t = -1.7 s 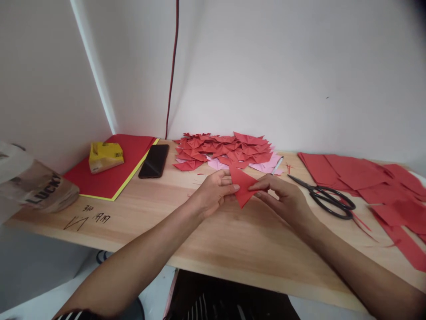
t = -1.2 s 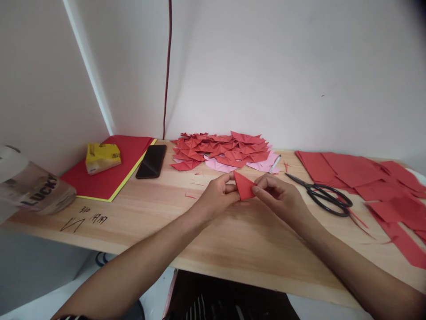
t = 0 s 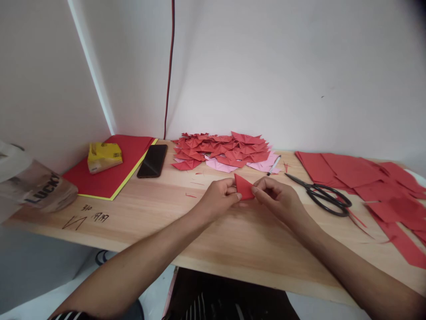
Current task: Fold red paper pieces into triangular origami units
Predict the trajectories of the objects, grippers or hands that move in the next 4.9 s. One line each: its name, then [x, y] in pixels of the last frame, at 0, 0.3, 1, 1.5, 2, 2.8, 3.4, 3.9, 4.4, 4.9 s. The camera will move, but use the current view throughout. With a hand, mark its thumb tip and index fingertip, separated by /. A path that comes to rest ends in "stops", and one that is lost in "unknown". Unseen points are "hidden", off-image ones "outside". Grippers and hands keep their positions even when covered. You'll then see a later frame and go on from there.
red folded paper triangle: [244, 188] [241, 186] [242, 184] [248, 179] [241, 182] [243, 182] [244, 182] [244, 187] [254, 203] [255, 200]
left hand: [248, 197]/[251, 187] [244, 193]/[246, 181] [244, 192]/[244, 178] [240, 185]/[234, 178] [252, 196]/[248, 187] [246, 185]/[236, 185] [244, 182]/[238, 172] [244, 187]/[242, 188] [251, 199]/[250, 199] [251, 199]/[249, 204]
right hand: [253, 189]/[261, 199] [251, 190]/[256, 194] [253, 189]/[256, 186] [258, 184]/[260, 187] [252, 188]/[253, 190] [253, 187]/[254, 191] [256, 188]/[257, 190] [254, 188]/[253, 191] [252, 188]/[255, 195] [254, 184]/[258, 196]

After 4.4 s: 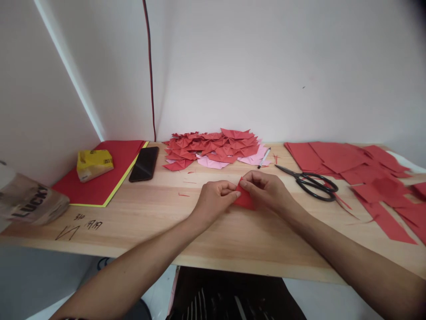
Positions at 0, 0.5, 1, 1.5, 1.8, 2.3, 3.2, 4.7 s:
red folded paper triangle: [244, 196] [245, 194] [241, 181] [240, 182] [239, 183] [245, 183] [235, 174] [238, 169]
left hand: [241, 193]/[241, 194] [241, 193]/[239, 199] [239, 188]/[237, 195] [239, 187]/[235, 193] [239, 192]/[232, 198] [242, 193]/[239, 200] [235, 180]/[227, 188] [233, 163]/[231, 169]
right hand: [241, 182]/[245, 189] [243, 178]/[248, 189] [237, 194]/[241, 200] [241, 196]/[249, 202] [242, 195]/[253, 199] [243, 197]/[245, 202] [257, 178]/[250, 186] [241, 164]/[239, 169]

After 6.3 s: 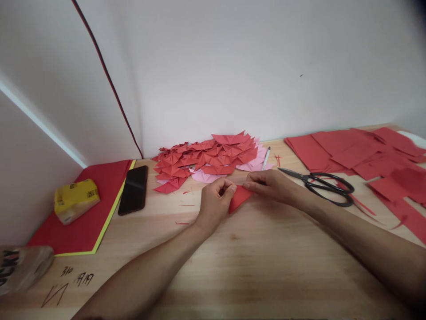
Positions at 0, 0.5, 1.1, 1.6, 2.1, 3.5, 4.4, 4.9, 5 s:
red folded paper triangle: [239, 197] [239, 197] [239, 195] [243, 198] [247, 193] [242, 201] [239, 197] [245, 199] [242, 201]
left hand: [235, 186]/[234, 193] [234, 186]/[233, 193] [237, 186]/[237, 190] [242, 191]/[239, 200] [242, 193]/[237, 203] [236, 188]/[236, 198] [232, 184]/[232, 196] [237, 186]/[237, 197] [237, 187]/[236, 197]
right hand: [245, 184]/[260, 189] [247, 183]/[258, 193] [241, 184]/[256, 194] [244, 183]/[255, 193] [247, 178]/[259, 188] [239, 187]/[257, 196] [240, 190]/[257, 197] [243, 186]/[249, 197] [240, 189]/[251, 199]

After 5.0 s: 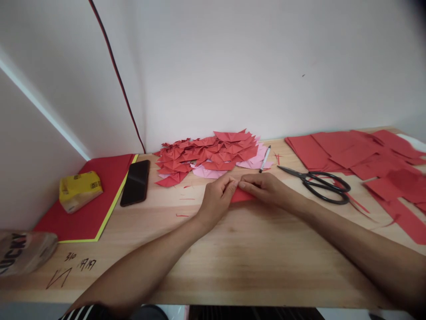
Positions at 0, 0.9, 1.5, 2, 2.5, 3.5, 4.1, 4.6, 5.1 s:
red folded paper triangle: [241, 195] [247, 188] [249, 183] [249, 185] [238, 195] [239, 201] stops
left hand: [237, 181]/[236, 191] [241, 186]/[234, 200] [242, 187]/[237, 201] [244, 185]/[239, 195] [232, 188]/[226, 199] [234, 193]/[230, 204] [232, 195]/[238, 201] [232, 194]/[234, 201] [231, 192]/[233, 201]
right hand: [240, 183]/[250, 193] [244, 176]/[259, 186] [246, 171]/[265, 179] [246, 174]/[260, 183] [237, 186]/[255, 198] [240, 193]/[228, 189] [242, 197]/[228, 190] stops

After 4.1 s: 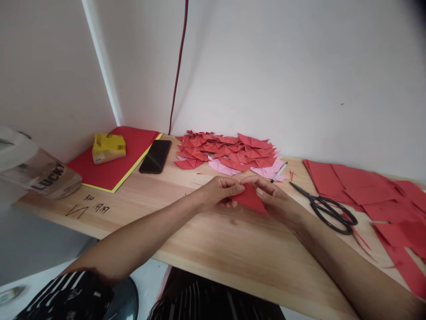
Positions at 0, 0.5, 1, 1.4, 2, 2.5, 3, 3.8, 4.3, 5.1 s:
red folded paper triangle: [250, 196] [249, 197] [248, 195] [244, 189] [244, 190] [244, 196] [245, 201] [245, 201] [252, 198] [236, 190]
left hand: [245, 188]/[246, 196] [245, 186]/[243, 195] [245, 184]/[242, 195] [243, 180]/[242, 190] [243, 179]/[241, 190] [249, 186]/[244, 200] [248, 190]/[241, 203] [246, 187]/[243, 200] [251, 197]/[245, 202] [232, 188]/[226, 196]
right hand: [255, 190]/[240, 183] [255, 193]/[240, 182] [256, 191]/[241, 183] [258, 189]/[242, 176] [257, 188]/[242, 176] [252, 190]/[248, 187] [251, 196]/[248, 193] [252, 197]/[246, 192] [253, 191]/[250, 191] [246, 200]/[236, 199]

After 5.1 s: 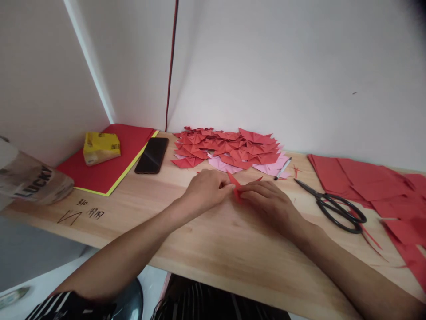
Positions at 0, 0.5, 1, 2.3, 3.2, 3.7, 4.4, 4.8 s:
left hand: [234, 188]/[228, 197] [237, 199]/[230, 199] [237, 190]/[230, 194] [230, 201]/[233, 202] [234, 208]/[236, 202] [231, 207]/[235, 199] [227, 205]/[232, 199] [225, 207]/[228, 202]
right hand: [250, 200]/[239, 200] [247, 198]/[243, 198] [245, 187]/[249, 194] [245, 190]/[253, 197] [250, 192]/[245, 183] [239, 218]/[237, 195] [240, 218]/[237, 199] [254, 213]/[248, 202]

